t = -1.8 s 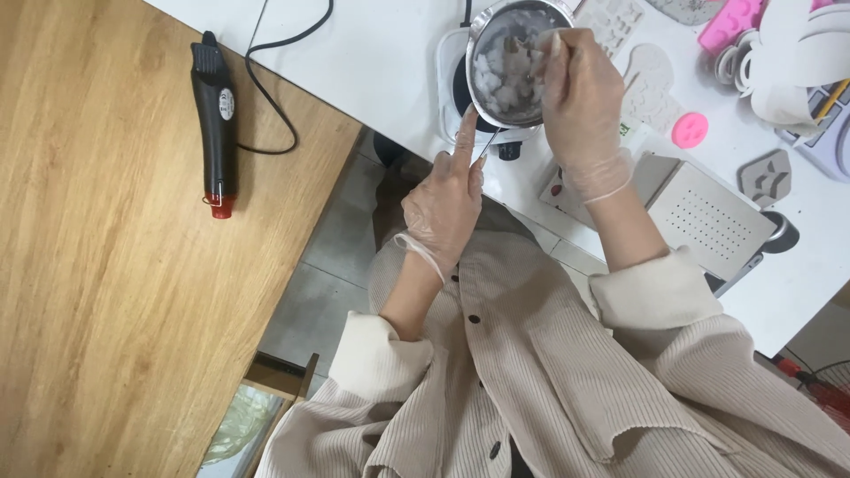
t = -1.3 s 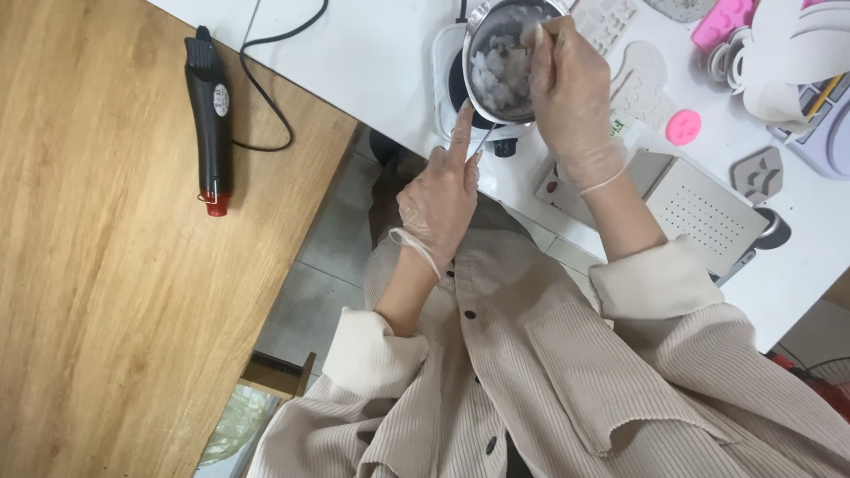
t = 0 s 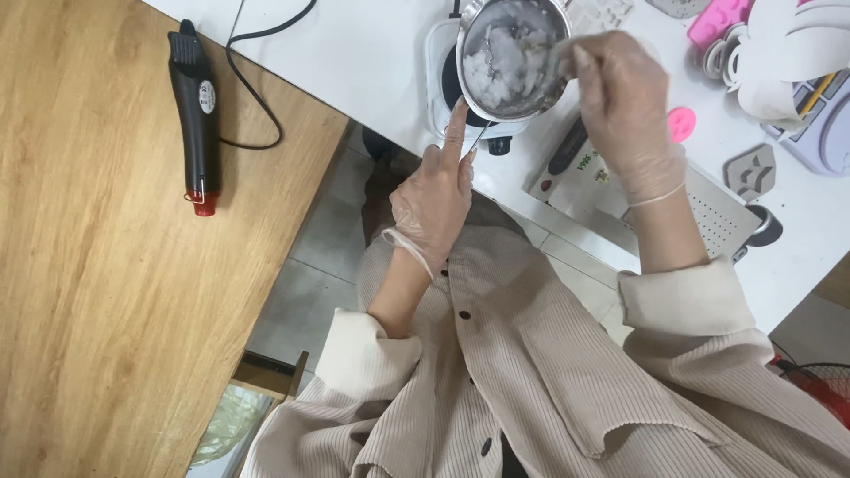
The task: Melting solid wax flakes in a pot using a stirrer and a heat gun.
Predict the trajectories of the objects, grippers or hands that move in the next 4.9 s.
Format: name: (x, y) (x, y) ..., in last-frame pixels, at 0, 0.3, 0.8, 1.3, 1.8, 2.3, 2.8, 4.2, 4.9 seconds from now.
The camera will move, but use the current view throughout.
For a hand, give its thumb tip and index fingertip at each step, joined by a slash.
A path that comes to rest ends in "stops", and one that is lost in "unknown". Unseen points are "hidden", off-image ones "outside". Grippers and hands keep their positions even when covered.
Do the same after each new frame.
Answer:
thin gold stirrer: (547, 66) (546, 66) (536, 59) (518, 54) (526, 53) (530, 63) (534, 54) stops
right hand: (579, 54)/(581, 65) (559, 71)/(561, 70) (554, 59)/(558, 66) (528, 61)/(537, 58) (561, 33)/(553, 39) (550, 53)/(553, 58) (575, 34)/(568, 47) (581, 40)/(569, 41) (557, 54)/(556, 51)

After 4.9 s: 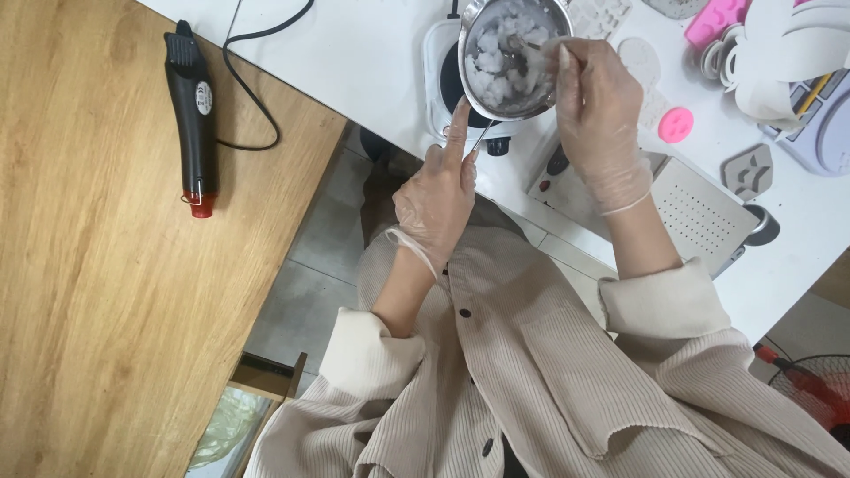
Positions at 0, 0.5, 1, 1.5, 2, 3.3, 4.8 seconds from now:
thin gold stirrer: (537, 48) (524, 51) (533, 44) (536, 29) (536, 47) (523, 50) (538, 40)
right hand: (563, 53)/(562, 50) (546, 57)/(545, 59) (555, 23)/(549, 25) (577, 3)/(568, 8) (563, 24)/(552, 30) (548, 67)/(546, 60) (553, 38)/(554, 38)

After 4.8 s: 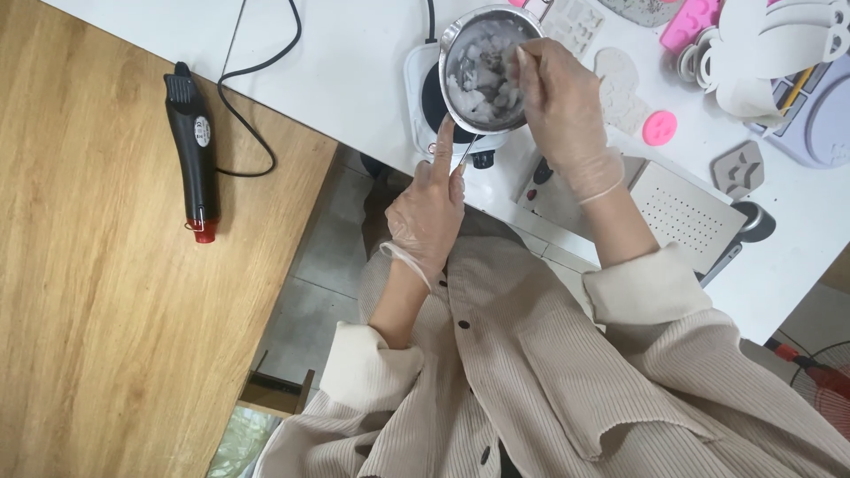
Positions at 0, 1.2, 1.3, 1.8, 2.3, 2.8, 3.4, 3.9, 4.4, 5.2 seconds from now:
small steel melting pot: (494, 69) (498, 84) (502, 86) (497, 88) (520, 101) stops
thin gold stirrer: (505, 58) (545, 101) (516, 117) (540, 93) (537, 70) (533, 56) (553, 59) (583, 98) stops
black heat gun with red nozzle: (194, 150) (194, 150) (194, 150) (194, 150) (194, 150) (194, 150) (194, 150) (250, 144) (286, 191) (559, 363)
left hand: (460, 173)/(443, 118) (461, 171)/(447, 119) (464, 173)/(451, 121) (457, 172)/(444, 123) (483, 211)/(417, 168) (472, 181)/(489, 171) (440, 197)/(428, 182) (290, 197)/(217, 191) (315, 197)/(324, 200) (575, 379)/(548, 362)
right hand: (521, 56)/(522, 56) (562, 107)/(553, 96) (548, 117)/(543, 100) (574, 96)/(558, 83) (561, 62)/(576, 38) (564, 37)/(559, 38) (601, 53)/(589, 45) (702, 249)/(681, 223) (646, 290)/(635, 263) (540, 441)/(588, 378)

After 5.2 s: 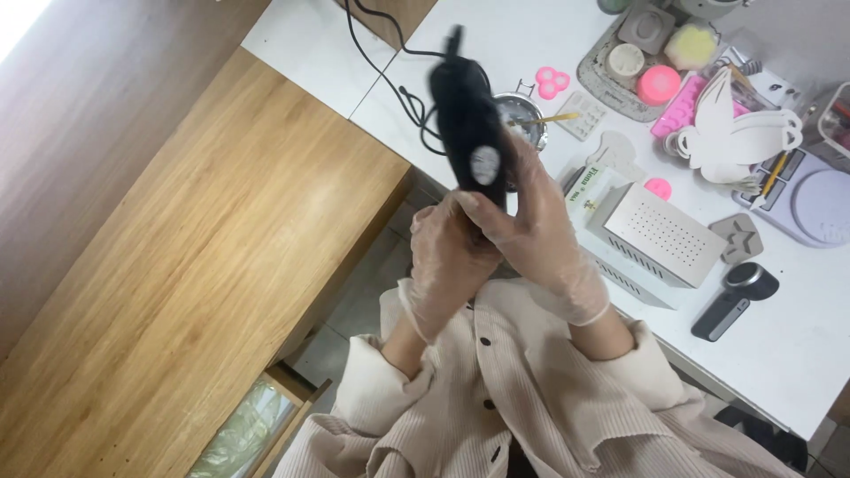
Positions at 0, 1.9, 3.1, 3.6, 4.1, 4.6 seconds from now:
small steel melting pot: (521, 123) (521, 123) (494, 165) (494, 156) (496, 154) (500, 150)
black heat gun with red nozzle: (471, 139) (552, 77) (585, 77) (581, 65) (554, 61) (561, 58)
left hand: (509, 228)/(487, 208) (495, 81)/(494, 105) (480, 208)/(493, 220) (477, 197)/(492, 221) (477, 191)/(491, 218) (480, 187)/(494, 214)
right hand: (461, 200)/(482, 131) (659, 57)/(626, 53) (670, 40)/(637, 41) (638, 25)/(603, 31) (598, 35)/(566, 39) (611, 35)/(582, 32)

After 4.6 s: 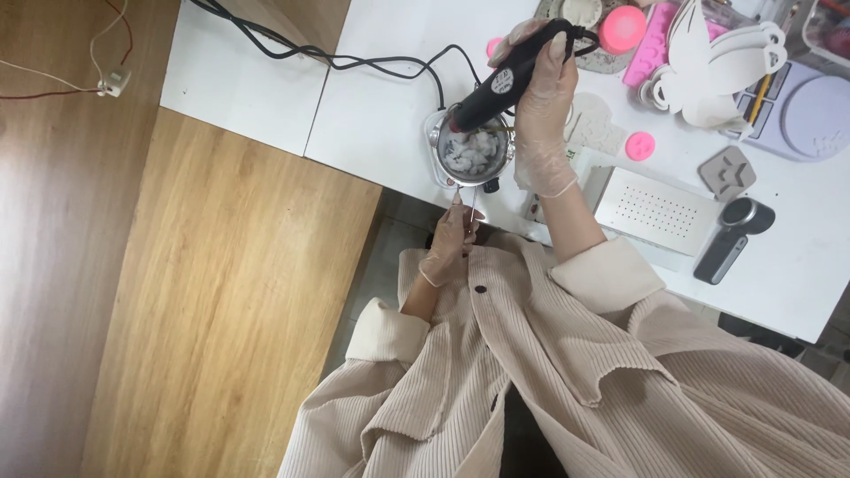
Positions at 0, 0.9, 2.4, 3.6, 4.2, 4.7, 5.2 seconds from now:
black heat gun with red nozzle: (509, 80) (524, 76) (524, 86) (528, 77) (528, 74) stops
right hand: (560, 46)/(527, 36) (573, 45)/(546, 38) (593, 43)/(559, 39) (601, 35)/(558, 34) (597, 37)/(554, 33) stops

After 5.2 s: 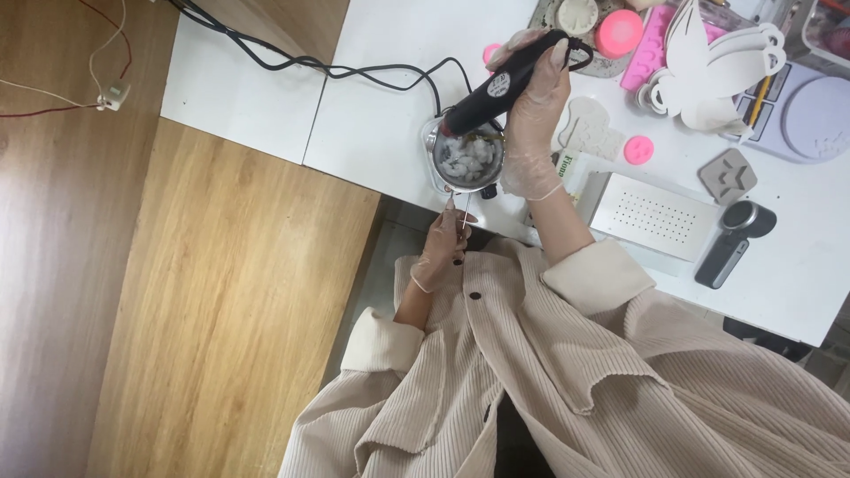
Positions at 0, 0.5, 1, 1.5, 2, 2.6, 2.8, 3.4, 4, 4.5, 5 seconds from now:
black heat gun with red nozzle: (503, 85) (498, 92) (491, 97) (491, 107) (497, 116) (472, 110) (468, 111) (484, 100) (670, 45) (611, 100) (594, 114)
left hand: (450, 202)/(472, 222) (450, 203)/(472, 224) (449, 205)/(471, 227) (450, 205)/(472, 226) (452, 203)/(474, 226) (459, 205)/(483, 217) (464, 204)/(488, 219) (464, 203)/(487, 225) (471, 209)/(495, 231) (481, 209)/(497, 226) (478, 208)/(490, 225)
right hand: (564, 51)/(527, 46) (550, 60)/(516, 54) (542, 60)/(504, 57) (534, 59)/(493, 71) (514, 70)/(485, 83) (481, 73)/(468, 76) (472, 68)/(464, 79) (507, 53)/(487, 64) outside (737, 50)/(670, 55) (708, 71)/(648, 73)

